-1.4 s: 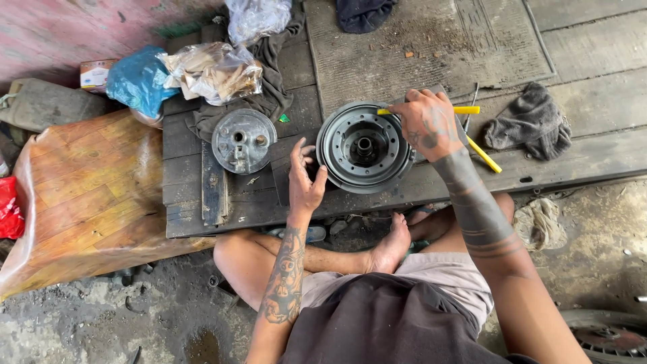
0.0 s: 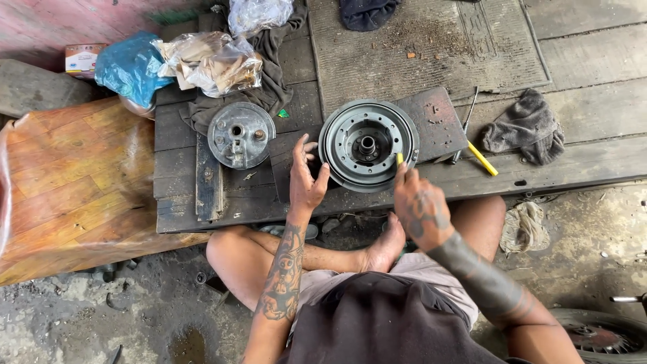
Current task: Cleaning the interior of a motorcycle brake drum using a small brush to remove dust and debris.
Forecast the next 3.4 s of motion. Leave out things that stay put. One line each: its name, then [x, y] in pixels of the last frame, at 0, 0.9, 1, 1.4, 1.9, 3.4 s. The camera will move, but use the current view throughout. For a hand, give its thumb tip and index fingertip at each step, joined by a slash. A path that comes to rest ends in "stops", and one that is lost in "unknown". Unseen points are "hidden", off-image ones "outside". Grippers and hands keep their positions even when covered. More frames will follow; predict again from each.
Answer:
small yellow brush: [401, 165] [353, 113] [347, 118] [369, 100] [407, 137] [403, 127]
right hand: [407, 189]/[405, 166] [351, 129]/[359, 137] [349, 133]/[357, 145] [343, 124]/[349, 129] [419, 157]/[412, 147] [410, 142]/[408, 134]

